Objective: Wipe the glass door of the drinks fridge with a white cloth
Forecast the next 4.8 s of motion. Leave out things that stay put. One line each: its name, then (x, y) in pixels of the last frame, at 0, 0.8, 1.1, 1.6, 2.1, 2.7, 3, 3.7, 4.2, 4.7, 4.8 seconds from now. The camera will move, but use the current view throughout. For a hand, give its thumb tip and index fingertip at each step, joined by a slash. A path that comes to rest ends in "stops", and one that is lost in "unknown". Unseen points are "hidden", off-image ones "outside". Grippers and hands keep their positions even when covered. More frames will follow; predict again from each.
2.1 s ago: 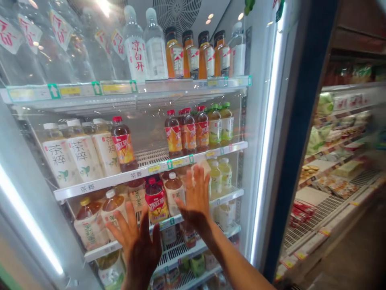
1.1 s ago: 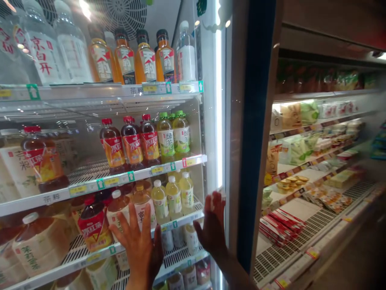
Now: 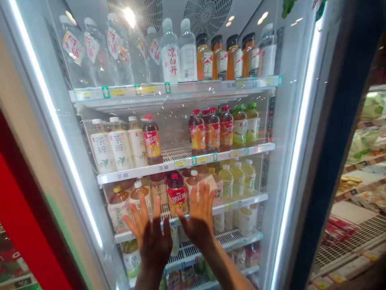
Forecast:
white cloth: (206, 186) (179, 200) (201, 204) (250, 184) (308, 155) (267, 187) (245, 170) (186, 176) (189, 171) (221, 165) (235, 145)
left hand: (163, 218)/(159, 200) (135, 228)/(126, 209) (162, 220)/(156, 201) (219, 206)/(226, 187) (255, 199)/(262, 179) (230, 206)/(234, 187) (206, 212)/(208, 192) (150, 226)/(144, 207) (156, 214)/(152, 195) (210, 174)/(219, 150) (226, 166)/(238, 141)
right hand: (175, 206)/(191, 184) (154, 220)/(164, 198) (174, 222)/(183, 200) (229, 205)/(241, 183) (277, 176)/(299, 159) (243, 201)/(259, 182) (219, 198)/(234, 178) (159, 209)/(170, 187) (165, 203)/(174, 180) (214, 194)/(210, 167) (232, 181)/(227, 155)

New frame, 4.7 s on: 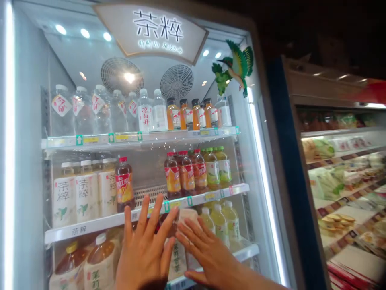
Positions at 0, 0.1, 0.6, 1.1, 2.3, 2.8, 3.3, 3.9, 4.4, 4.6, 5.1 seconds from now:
white cloth: (188, 217) (203, 193) (243, 144) (212, 145) (97, 188) (157, 168) (226, 143) (251, 132) (190, 163) (174, 140) (88, 197)
left hand: (172, 232)/(176, 205) (188, 223)/(194, 196) (227, 187)/(237, 167) (190, 185)/(201, 163) (72, 212)/(64, 183) (134, 196)/(133, 170) (203, 180)/(214, 156) unknown
right hand: (182, 257)/(175, 221) (202, 238)/(193, 206) (231, 183)/(236, 156) (209, 191)/(201, 158) (106, 242)/(84, 200) (166, 219)/(147, 184) (224, 189)/(217, 156) (240, 179)/(242, 148) (196, 207)/(185, 169) (163, 199)/(158, 160) (88, 256)/(71, 207)

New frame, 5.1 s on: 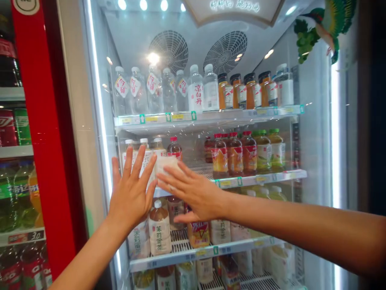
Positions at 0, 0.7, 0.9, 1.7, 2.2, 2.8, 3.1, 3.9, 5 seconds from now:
white cloth: (166, 166) (247, 201) (272, 177) (352, 171) (335, 191) (236, 220) (220, 242) (264, 216) (337, 174)
left hand: (154, 181)/(155, 156) (209, 222)/(212, 199) (230, 221)/(232, 197) (294, 215)/(303, 192) (264, 234)/(273, 209) (191, 257)/(194, 234) (179, 263)/(182, 240) (234, 246)/(239, 223) (271, 230)/(282, 211)
right hand: (174, 213)/(158, 172) (222, 221)/(234, 197) (242, 209)/(259, 186) (313, 198)/(340, 177) (297, 216)/(322, 197) (206, 247)/(220, 225) (194, 263)/(203, 239) (252, 249)/(259, 226) (303, 206)/(332, 187)

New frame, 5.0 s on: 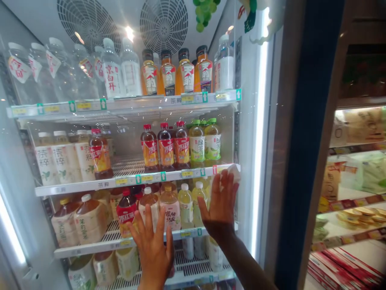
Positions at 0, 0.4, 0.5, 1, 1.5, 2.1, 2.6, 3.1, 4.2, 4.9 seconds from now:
white cloth: (232, 173) (178, 174) (164, 176) (83, 197) (80, 204) (177, 175) (239, 199) (246, 226) (121, 210) (123, 209)
left hand: (165, 226)/(163, 210) (125, 218)/(116, 203) (111, 217)/(98, 202) (49, 216)/(24, 198) (44, 224)/(15, 209) (133, 222)/(128, 202) (193, 221)/(197, 201) (187, 224)/(192, 205) (72, 252)/(57, 238) (68, 256)/(46, 241)
right hand: (199, 204)/(218, 187) (150, 206)/(161, 187) (136, 206)/(145, 187) (63, 217)/(60, 195) (64, 223)/(59, 200) (152, 211)/(159, 192) (210, 220)/(224, 201) (219, 228)/(235, 213) (90, 243)/(97, 223) (99, 242)/(100, 223)

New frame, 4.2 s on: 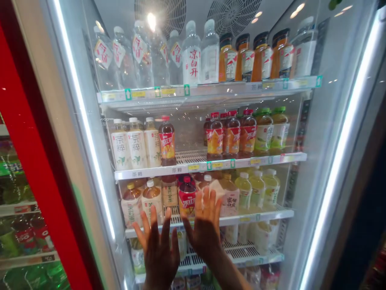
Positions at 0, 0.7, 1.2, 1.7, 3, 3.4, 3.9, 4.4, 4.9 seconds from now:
white cloth: (214, 191) (210, 190) (287, 174) (335, 194) (215, 210) (193, 222) (220, 214) (308, 161) (322, 93)
left hand: (170, 229)/(170, 213) (160, 233)/(152, 217) (234, 219)/(243, 200) (270, 217)/(283, 197) (166, 227)/(166, 210) (156, 231)/(155, 215) (189, 227)/(194, 211) (259, 201)/(276, 181) (252, 166)/(279, 142)
right hand: (183, 221)/(197, 201) (186, 221)/(195, 203) (254, 204)/(274, 187) (294, 208)/(323, 192) (188, 217)/(202, 199) (172, 233)/(179, 213) (204, 229)/(211, 212) (275, 198)/(295, 177) (280, 156)/(306, 115)

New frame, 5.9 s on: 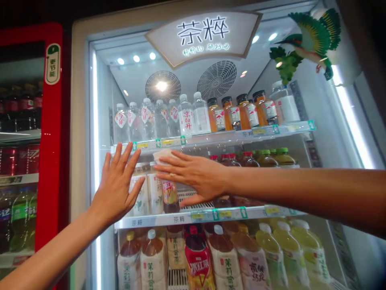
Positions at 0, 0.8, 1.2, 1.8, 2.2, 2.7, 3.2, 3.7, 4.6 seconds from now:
white cloth: (164, 159) (171, 145) (252, 111) (301, 181) (273, 203) (204, 149) (187, 212) (267, 264) outside
left hand: (143, 178)/(141, 150) (147, 196)/(149, 168) (219, 176)/(232, 148) (287, 183)/(299, 154) (265, 252)/(276, 218) (164, 241)/(165, 213) (149, 278)/(147, 251) (222, 289)/(227, 259) outside/(298, 287)
right hand: (174, 191)/(156, 158) (183, 191)/(166, 156) (248, 173)/(241, 133) (332, 217)/(307, 171) (296, 244)/(277, 197) (191, 218)/(189, 174) (179, 285)/(172, 234) outside/(249, 250) outside

